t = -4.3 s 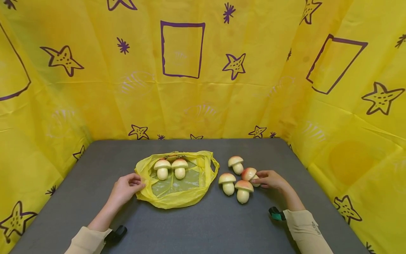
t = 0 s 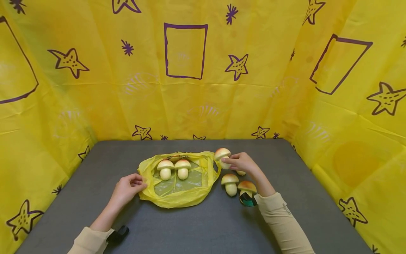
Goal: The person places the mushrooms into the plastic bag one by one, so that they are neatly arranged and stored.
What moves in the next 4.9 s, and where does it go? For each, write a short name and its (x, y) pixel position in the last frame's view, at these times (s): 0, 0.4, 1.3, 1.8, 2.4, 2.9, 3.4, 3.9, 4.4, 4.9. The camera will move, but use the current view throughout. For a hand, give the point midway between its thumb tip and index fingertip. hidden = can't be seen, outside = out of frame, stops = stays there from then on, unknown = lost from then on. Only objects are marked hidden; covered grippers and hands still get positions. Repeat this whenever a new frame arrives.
toy mushroom with orange cap: (223, 157) (219, 158) (208, 158) (201, 160) (200, 163) (199, 165) stops
right hand: (223, 162) (218, 163) (207, 162) (200, 164) (199, 169) (199, 172) stops

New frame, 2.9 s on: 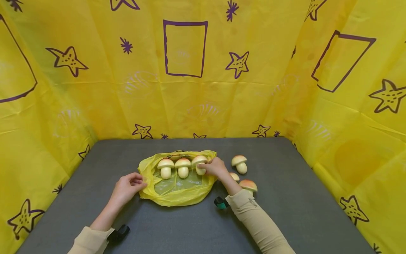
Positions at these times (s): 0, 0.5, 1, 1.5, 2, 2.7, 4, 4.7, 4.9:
right hand: (200, 171) (199, 172) (199, 173) (198, 173) (199, 172) (203, 168) (221, 166) (238, 162) (241, 162)

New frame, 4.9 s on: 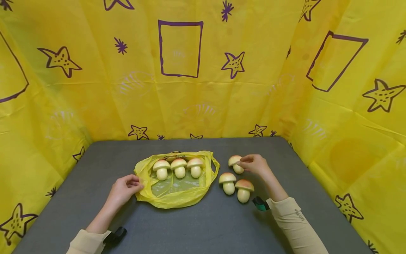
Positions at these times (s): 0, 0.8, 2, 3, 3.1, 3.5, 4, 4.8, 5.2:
toy mushroom with orange cap: (236, 164) (236, 164) (237, 164) (239, 163) (240, 163) (245, 161) (247, 158) (240, 157) (233, 157)

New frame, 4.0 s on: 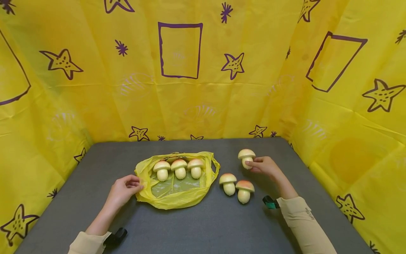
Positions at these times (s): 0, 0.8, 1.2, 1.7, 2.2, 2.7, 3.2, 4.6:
toy mushroom with orange cap: (247, 158) (240, 157) (233, 158) (223, 158) (214, 158) (202, 160) (192, 165) (168, 176)
right hand: (246, 164) (240, 163) (233, 163) (222, 165) (212, 165) (201, 167) (190, 171) (167, 184)

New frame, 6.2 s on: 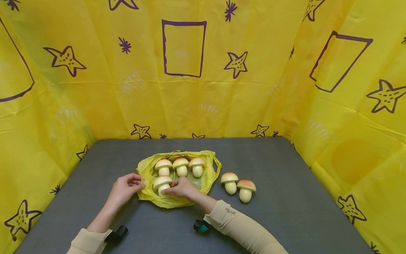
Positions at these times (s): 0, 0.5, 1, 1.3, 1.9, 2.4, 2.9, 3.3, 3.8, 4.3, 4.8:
right hand: (164, 196) (163, 196) (161, 195) (161, 197) (164, 197) (166, 195) (178, 186) (188, 182) (202, 179) (217, 177) (229, 179)

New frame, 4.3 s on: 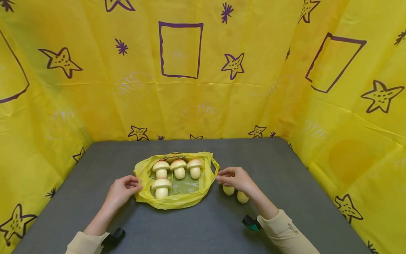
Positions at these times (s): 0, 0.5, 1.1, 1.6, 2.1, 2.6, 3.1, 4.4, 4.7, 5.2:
toy mushroom with orange cap: (243, 195) (243, 195) (243, 195) (243, 195) (243, 195) (243, 195) (243, 190) (243, 188) (247, 186) (248, 181)
right hand: (215, 178) (226, 180) (239, 182) (248, 187) (254, 193) (250, 198) (247, 197) (245, 194) (247, 192) (249, 187)

